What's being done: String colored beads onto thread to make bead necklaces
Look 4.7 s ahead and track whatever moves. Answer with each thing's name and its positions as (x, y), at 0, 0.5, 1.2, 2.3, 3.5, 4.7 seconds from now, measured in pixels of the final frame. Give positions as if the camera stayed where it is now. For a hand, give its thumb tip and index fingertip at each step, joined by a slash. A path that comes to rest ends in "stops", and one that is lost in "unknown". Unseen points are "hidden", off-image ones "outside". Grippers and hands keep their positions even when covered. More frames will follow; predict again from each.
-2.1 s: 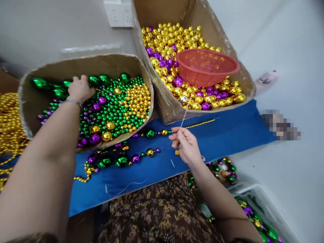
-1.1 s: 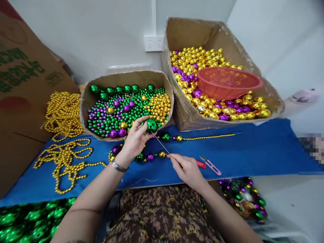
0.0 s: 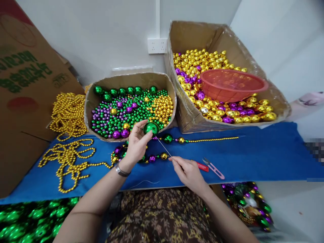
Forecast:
large green bead: (151, 130) (157, 138) (168, 149) (170, 148) (172, 151) hidden
small gold bead: hidden hidden hidden (155, 127) (160, 136) hidden
large purple bead: (125, 134) (125, 134) (125, 134) (125, 134) (125, 134) (131, 133)
left hand: (153, 132)/(148, 121) (161, 143)/(150, 125) (161, 142)/(155, 125) (155, 125)/(158, 124) (161, 133)/(162, 133) (132, 135)/(132, 130)
right hand: (174, 161)/(168, 160) (173, 159)/(167, 157) (176, 158)/(172, 160) (177, 156)/(174, 161) (179, 159)/(176, 161) (172, 157)/(167, 155)

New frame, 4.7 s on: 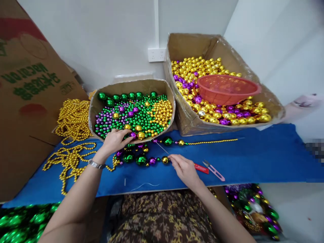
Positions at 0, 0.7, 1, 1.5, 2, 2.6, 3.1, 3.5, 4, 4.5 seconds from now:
long beading needle: (163, 148) (161, 150) (161, 150) (161, 149) (162, 151) (164, 152) (168, 142) (169, 141) (181, 136) (178, 139)
large green bead: hidden hidden hidden hidden hidden hidden (178, 159) (179, 161) (209, 168) (191, 163)
large purple bead: (133, 136) (145, 137) (145, 138) (145, 139) (151, 141) (159, 147) (175, 149) (175, 149) (189, 144) (184, 149)
left hand: (134, 138)/(134, 133) (141, 131)/(149, 135) (141, 131)/(149, 136) (142, 132)/(149, 136) (151, 139)/(153, 137) (158, 145)/(160, 144) (154, 127)/(156, 127) (154, 125)/(156, 123) (214, 206)/(223, 210) (162, 129)/(163, 129)
right hand: (172, 159)/(167, 157) (172, 162)/(167, 158) (172, 161)/(168, 159) (173, 160)/(170, 158) (173, 160)/(170, 159) (173, 160)/(168, 158) (179, 157)/(175, 156) (180, 157)/(176, 157) (192, 148)/(187, 151) (187, 155)/(182, 159)

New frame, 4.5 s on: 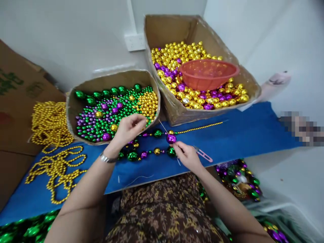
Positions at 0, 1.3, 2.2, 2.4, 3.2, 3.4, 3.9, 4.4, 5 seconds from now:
long beading needle: (166, 130) (154, 139) hidden hidden (197, 123) (209, 120) (231, 127) (232, 131) (235, 141)
large green bead: (172, 152) (162, 158) (173, 149) (169, 153) (172, 153) stops
large purple bead: (171, 139) (161, 146) (180, 142) (173, 143) (179, 147) (177, 145) (173, 141) (172, 144) (168, 145)
left hand: (146, 122)/(148, 122) (140, 127)/(142, 125) (179, 137)/(179, 136) (175, 137)/(176, 137) (187, 134)/(188, 137) (190, 140)/(186, 142) (183, 132)/(179, 135) (179, 129)/(174, 133) (181, 132)/(173, 136)
right hand: (175, 145)/(171, 149) (166, 151)/(165, 155) (179, 143)/(178, 146) (175, 146)/(175, 149) (189, 130)/(185, 132) (198, 127)/(194, 129) (227, 133)/(227, 137) (229, 120)/(223, 120) (180, 135)/(170, 131)

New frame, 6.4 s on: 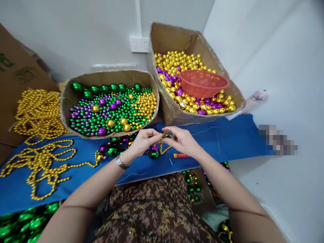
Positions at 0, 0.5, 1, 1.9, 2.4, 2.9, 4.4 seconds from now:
large green bead: (153, 153) (153, 153) (153, 153) (153, 153) (153, 153) (154, 142) (151, 144)
large purple bead: (154, 148) hidden hidden hidden hidden (155, 138) (149, 139)
green, purple and gold bead necklace: (130, 144) (128, 141) (126, 140) (125, 141) (125, 141) (144, 144) (139, 154)
left hand: (164, 135)/(160, 140) (162, 138)/(169, 135) (162, 136)/(167, 134) (162, 139)/(168, 132) (154, 137)/(161, 133) (143, 125)/(144, 131) (128, 131)/(125, 137)
right hand: (165, 135)/(163, 132) (168, 132)/(161, 135) (163, 140)/(162, 140) (168, 133)/(162, 134) (162, 137)/(161, 142) (168, 137)/(166, 143) (180, 121)/(182, 129)

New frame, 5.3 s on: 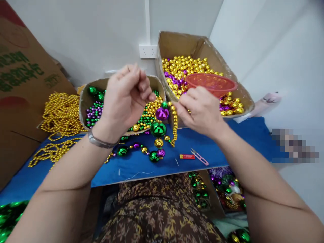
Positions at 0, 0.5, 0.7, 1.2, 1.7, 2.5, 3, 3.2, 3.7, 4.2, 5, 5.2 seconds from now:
large green bead: (158, 129) (155, 128) (154, 128) (151, 127) (161, 150) (164, 145) (162, 145) (163, 151) hidden hidden (163, 150) (162, 151)
large purple bead: (162, 114) (156, 114) (154, 114) (149, 113) (166, 130) (159, 137) hidden hidden hidden (157, 133) (159, 132) (160, 130)
green, purple and gold bead necklace: (154, 143) (151, 148) (150, 151) (146, 156) (155, 156) (155, 150) (153, 151) (153, 150) (160, 151) (152, 151) stops

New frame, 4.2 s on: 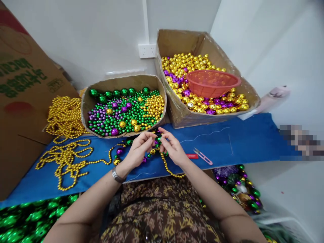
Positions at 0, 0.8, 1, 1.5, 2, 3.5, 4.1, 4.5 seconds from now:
large green bead: hidden (163, 152) (163, 152) (163, 151) (160, 141) (160, 139) (161, 140) hidden
large purple bead: (157, 134) (160, 132) (161, 131) (160, 131) (149, 143) (149, 144) (152, 146) hidden
left hand: (153, 138)/(155, 137) (152, 144)/(155, 149) (149, 143)/(156, 144) (160, 140)/(162, 140) (125, 137)/(121, 150) (133, 134)/(130, 144) (141, 125)/(156, 130) (157, 142)/(159, 144)
right hand: (161, 138)/(161, 142) (160, 137)/(161, 140) (162, 139)/(164, 142) (158, 139)/(160, 143) (183, 127)/(184, 133) (177, 133)/(181, 140) (167, 133)/(165, 134) (154, 133)/(152, 134)

